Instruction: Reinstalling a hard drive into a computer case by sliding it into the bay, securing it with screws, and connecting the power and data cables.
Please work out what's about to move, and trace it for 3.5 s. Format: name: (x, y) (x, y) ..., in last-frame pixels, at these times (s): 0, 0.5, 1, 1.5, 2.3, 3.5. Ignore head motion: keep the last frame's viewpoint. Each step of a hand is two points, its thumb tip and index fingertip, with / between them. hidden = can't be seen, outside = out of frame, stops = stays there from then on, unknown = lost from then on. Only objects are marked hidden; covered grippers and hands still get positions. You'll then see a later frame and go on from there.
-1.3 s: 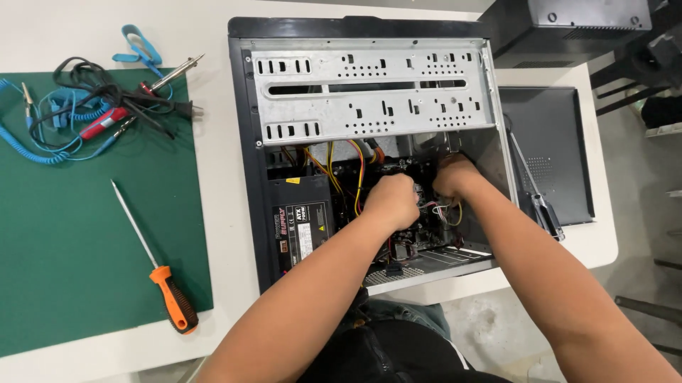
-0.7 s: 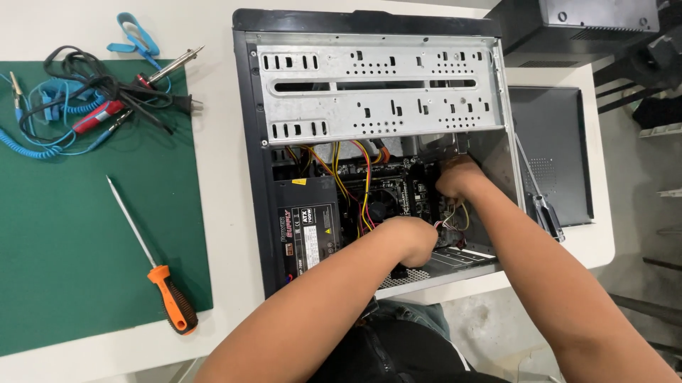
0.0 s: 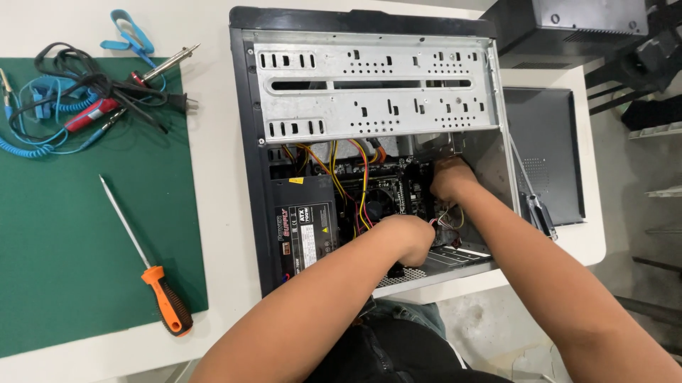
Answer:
left hand: (415, 253)/(409, 256) (413, 251)/(407, 255) (410, 248)/(409, 250) (414, 248)/(408, 251) (411, 247)/(406, 252) (421, 238)/(410, 239)

